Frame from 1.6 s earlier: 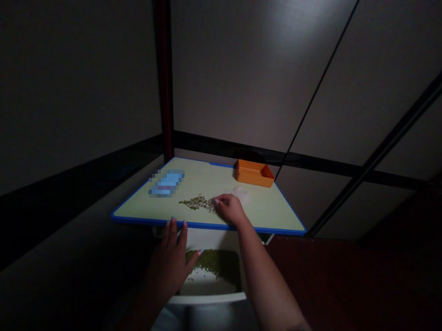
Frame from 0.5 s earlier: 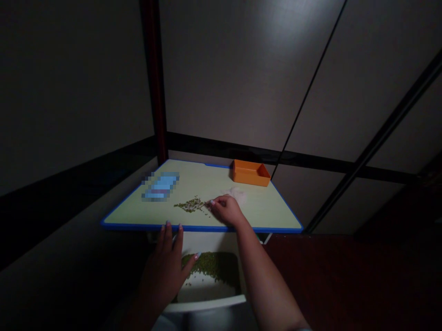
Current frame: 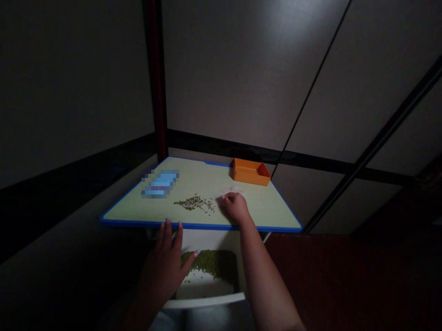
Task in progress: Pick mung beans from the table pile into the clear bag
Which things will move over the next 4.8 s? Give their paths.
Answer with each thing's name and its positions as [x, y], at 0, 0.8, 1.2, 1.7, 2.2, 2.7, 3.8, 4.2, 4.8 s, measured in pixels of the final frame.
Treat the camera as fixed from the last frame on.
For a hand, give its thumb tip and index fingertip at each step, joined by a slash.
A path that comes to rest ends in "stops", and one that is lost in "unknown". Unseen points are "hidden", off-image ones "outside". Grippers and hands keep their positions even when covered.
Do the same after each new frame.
right hand: [224, 197]/[222, 201] [227, 199]/[224, 197] [224, 203]/[220, 203] [229, 207]/[225, 206] [224, 205]/[220, 205] [224, 206]/[221, 207] [228, 205]/[223, 205] [227, 205]/[222, 204] [225, 208]/[221, 205]

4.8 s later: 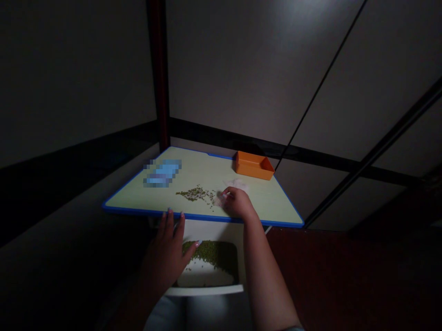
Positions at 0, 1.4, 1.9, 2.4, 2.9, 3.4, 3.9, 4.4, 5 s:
small clear plastic bag: [220, 198] [216, 197] [214, 198] [212, 198] [209, 200] [208, 204] [207, 202] [197, 205] [226, 191]
right hand: [227, 200]/[222, 198] [224, 198]/[219, 196] [221, 197]/[216, 197] [219, 197]/[214, 196] [216, 199]/[211, 198] [214, 203]/[208, 203] [215, 199]/[208, 200] [203, 202]/[195, 202] [232, 190]/[230, 188]

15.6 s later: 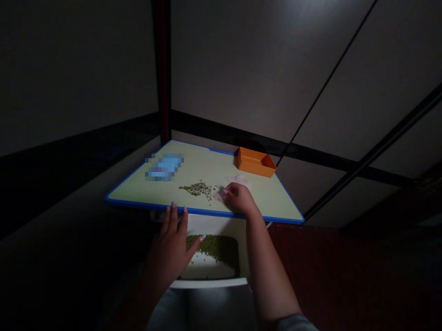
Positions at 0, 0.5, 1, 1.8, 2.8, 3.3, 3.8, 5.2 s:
small clear plastic bag: [219, 194] [219, 194] [216, 194] [214, 196] [210, 197] [215, 195] [223, 193] [220, 194]
right hand: [227, 193]/[225, 194] [225, 194]/[224, 194] [223, 193]/[221, 194] [221, 196]/[218, 196] [217, 195]/[215, 196] [222, 195]/[220, 196] [228, 192]/[228, 192] [224, 193]/[225, 193]

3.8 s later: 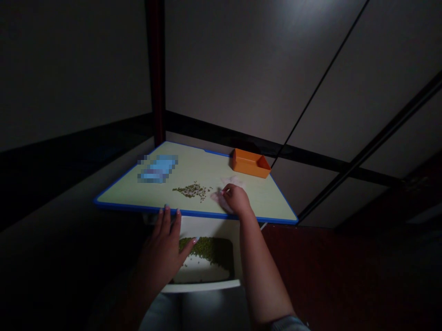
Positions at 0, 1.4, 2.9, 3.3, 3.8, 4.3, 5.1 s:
small clear plastic bag: [218, 195] [215, 195] [222, 186] [208, 185] [207, 192] [216, 192] [218, 199]
right hand: [222, 193]/[222, 194] [218, 194]/[219, 195] [225, 183]/[228, 185] [212, 183]/[212, 182] [213, 189]/[210, 188] [224, 190]/[221, 189] [226, 204]/[224, 199]

